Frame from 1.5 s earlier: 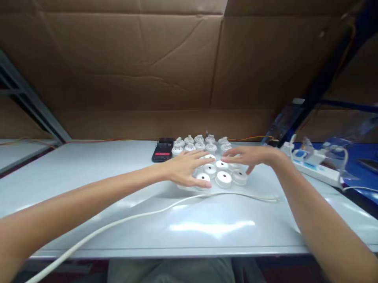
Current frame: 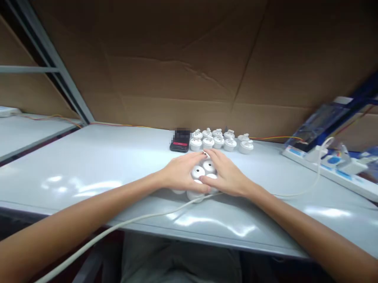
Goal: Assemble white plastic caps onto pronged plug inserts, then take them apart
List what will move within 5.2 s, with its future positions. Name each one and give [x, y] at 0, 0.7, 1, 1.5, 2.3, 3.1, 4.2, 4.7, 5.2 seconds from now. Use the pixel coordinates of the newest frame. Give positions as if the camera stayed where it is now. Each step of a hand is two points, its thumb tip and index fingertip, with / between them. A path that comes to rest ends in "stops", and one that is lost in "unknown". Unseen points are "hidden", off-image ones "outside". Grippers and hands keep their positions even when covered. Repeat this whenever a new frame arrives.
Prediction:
white round cap with hole: [209, 167] [211, 170] [211, 172] [211, 174] [213, 173] [217, 174] [215, 167] [221, 155] [220, 159]
white round cap with hole: hidden hidden hidden [223, 177] [225, 178] hidden hidden [240, 181] [240, 181]
white round cap with hole: [211, 182] [210, 187] [210, 190] [210, 195] [204, 183] [199, 175] [206, 180] stops
white round cap with hole: [198, 172] [196, 172] [196, 171] [196, 172] [193, 171] [194, 161] [198, 165] stops
white round cap with hole: [194, 192] [189, 191] [187, 191] [188, 191] [187, 187] [189, 190] stops
white round cap with hole: [178, 189] [172, 185] [172, 185] [172, 188] hidden hidden [169, 178] stops
white pronged plug insert: [196, 145] [196, 145] [196, 145] [196, 145] [196, 145] [196, 145] [197, 142] [203, 156] [206, 157]
left hand: [210, 191]/[211, 159] [198, 183]/[211, 165] [198, 178]/[206, 169] [203, 175]/[206, 169] [200, 187]/[196, 170] [200, 180]/[200, 163] [201, 148]/[194, 142] [210, 166]/[209, 151] [211, 165]/[214, 154]
right hand: [201, 178]/[201, 152] [200, 175]/[200, 157] [202, 171]/[204, 159] [204, 186]/[202, 156] [208, 191]/[203, 167] [212, 176]/[204, 159] [217, 171]/[212, 157] [221, 162]/[222, 149] [219, 162]/[216, 151]

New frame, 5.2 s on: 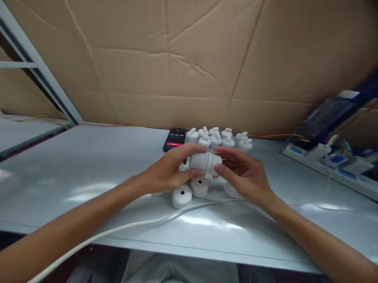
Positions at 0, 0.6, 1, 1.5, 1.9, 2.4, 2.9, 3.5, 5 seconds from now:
white round cap with hole: [215, 164] [219, 167] [219, 163] [259, 128] [258, 136] stops
white round cap with hole: [230, 170] [230, 170] [230, 170] [230, 170] [230, 170] [230, 170] [228, 171] [225, 161] [219, 160]
white pronged plug insert: [199, 162] [204, 166] [202, 161] [246, 130] [256, 142] stops
white pronged plug insert: [193, 136] [193, 136] [193, 136] [193, 136] [193, 136] [193, 136] [193, 136] [194, 134] [203, 160]
left hand: [205, 172]/[208, 158] [207, 175]/[212, 162] [211, 170]/[207, 156] [204, 171]/[208, 152] [201, 175]/[206, 161] [194, 168]/[195, 160] [193, 167]/[190, 163] [197, 139]/[194, 131] [214, 151]/[204, 160]
right hand: [213, 168]/[210, 155] [216, 161]/[210, 158] [216, 168]/[213, 152] [255, 130]/[259, 123] [255, 144]/[261, 135] [251, 140]/[254, 129] [222, 175]/[213, 163] [223, 162]/[223, 157] [217, 170]/[217, 153]

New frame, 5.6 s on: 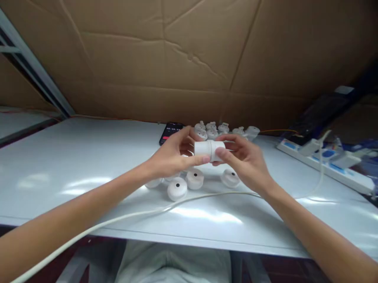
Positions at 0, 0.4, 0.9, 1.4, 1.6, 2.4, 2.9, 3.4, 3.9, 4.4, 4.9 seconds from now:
white round cap with hole: [217, 151] [220, 150] [220, 150] [264, 122] [268, 130] [258, 138] stops
white round cap with hole: [230, 178] [230, 178] [230, 178] [230, 178] [230, 178] [230, 178] [230, 178] [229, 159] [218, 152] stops
white pronged plug insert: [202, 151] [205, 149] [205, 151] [250, 125] [260, 136] [254, 144] stops
white pronged plug insert: [201, 135] [201, 135] [201, 135] [201, 135] [201, 135] [201, 135] [201, 135] [204, 133] [197, 150] stops
left hand: [209, 155]/[199, 150] [210, 147]/[207, 144] [213, 155]/[207, 146] [202, 163]/[207, 150] [201, 167]/[205, 158] [198, 167]/[200, 162] [203, 150]/[201, 146] [206, 140]/[204, 131] [198, 165]/[203, 146] [209, 150]/[205, 159] [211, 160]/[208, 144]
right hand: [212, 154]/[213, 146] [219, 144]/[216, 144] [220, 143]/[216, 143] [264, 116]/[261, 118] [264, 125]/[267, 126] [261, 133]/[262, 132] [229, 175]/[220, 163] [224, 163]/[223, 154] [217, 164]/[218, 144] [215, 165]/[212, 153] [209, 164]/[212, 145]

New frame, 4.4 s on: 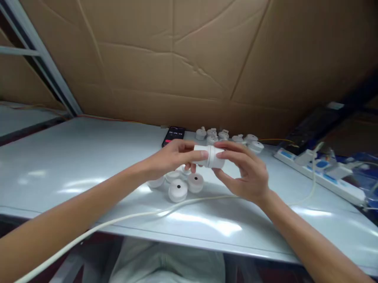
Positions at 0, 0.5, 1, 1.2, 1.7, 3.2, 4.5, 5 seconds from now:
white round cap with hole: [217, 157] [218, 157] [218, 158] [217, 158] [220, 165] [215, 161] [209, 163] [189, 129]
white pronged plug insert: [201, 155] [202, 153] [202, 156] [202, 157] [205, 162] [201, 158] [197, 163] [191, 137]
left hand: [212, 154]/[207, 162] [212, 163]/[210, 149] [212, 168]/[208, 154] [212, 164]/[203, 156] [204, 172]/[211, 163] [212, 160]/[202, 160] [196, 173]/[202, 158] [192, 139]/[191, 129]
right hand: [216, 168]/[214, 157] [210, 167]/[213, 149] [212, 167]/[213, 154] [211, 166]/[211, 154] [216, 151]/[211, 168] [211, 167]/[212, 156] [214, 156]/[208, 155] [200, 186]/[195, 171]

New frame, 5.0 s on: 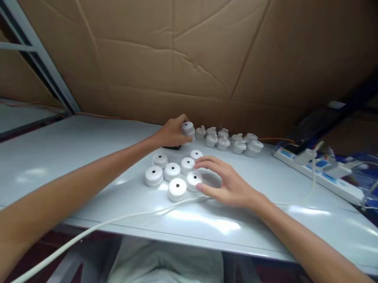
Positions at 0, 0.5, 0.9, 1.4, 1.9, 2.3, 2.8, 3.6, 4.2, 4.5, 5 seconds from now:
white round cap with hole: [194, 181] [196, 180] [199, 181] [220, 150] [210, 161] [208, 163] [205, 165] [208, 163] [192, 128] [191, 127] [189, 129]
white round cap with hole: [196, 156] [196, 156] [196, 156] [196, 156] [196, 156] [196, 156] [196, 156] [196, 156] [196, 156] [202, 157] [211, 169]
white pronged plug insert: [200, 133] [200, 133] [205, 131] [209, 137] [197, 155] [193, 158] [193, 162] [193, 163] [192, 134] [190, 135] hidden
left hand: [191, 138]/[190, 127] [191, 134]/[189, 124] [203, 138]/[200, 130] [209, 143]/[202, 142] [203, 158]/[192, 165] [203, 160]/[192, 170] [200, 167]/[200, 159] [201, 172]/[201, 154] [193, 139]/[194, 127] [193, 138]/[191, 128] [214, 143]/[213, 133]
right hand: [199, 184]/[193, 169] [201, 190]/[195, 179] [197, 190]/[197, 177] [215, 162]/[219, 148] [206, 173]/[212, 158] [205, 177]/[208, 161] [206, 163]/[200, 159] [199, 171]/[203, 170] [202, 174]/[194, 157] [204, 173]/[197, 161] [208, 170]/[207, 166]

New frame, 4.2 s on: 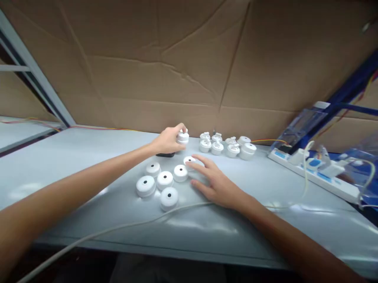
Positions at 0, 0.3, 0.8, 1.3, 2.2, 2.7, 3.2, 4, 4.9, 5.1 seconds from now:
white round cap with hole: [190, 163] [194, 164] [204, 176] [215, 148] [197, 171] [198, 168] [195, 168] [196, 132] stops
white round cap with hole: [181, 173] [181, 173] [181, 173] [181, 173] [181, 173] [181, 173] [181, 173] [181, 173] [181, 173] [198, 174]
white pronged plug insert: [205, 145] [205, 145] [207, 143] [197, 148] [184, 170] [184, 167] [193, 161] [194, 138] stops
white pronged plug insert: [205, 137] [205, 137] [205, 137] [205, 137] [205, 137] [205, 137] [205, 137] [205, 137] [201, 139] [185, 151]
left hand: [185, 146]/[186, 134] [186, 145]/[183, 135] [207, 149]/[205, 139] [198, 157]/[204, 144] [183, 180]/[189, 165] [190, 175]/[186, 164] [192, 181]/[201, 158] [197, 140]/[198, 127] [209, 149]/[201, 140] [193, 160]/[188, 152]
right hand: [194, 182]/[185, 165] [196, 180]/[189, 169] [200, 177]/[199, 173] [211, 156]/[212, 144] [194, 173]/[191, 166] [195, 181]/[198, 160] [194, 175]/[199, 160] [203, 181]/[197, 177] [190, 189]/[184, 177] [200, 179]/[196, 169]

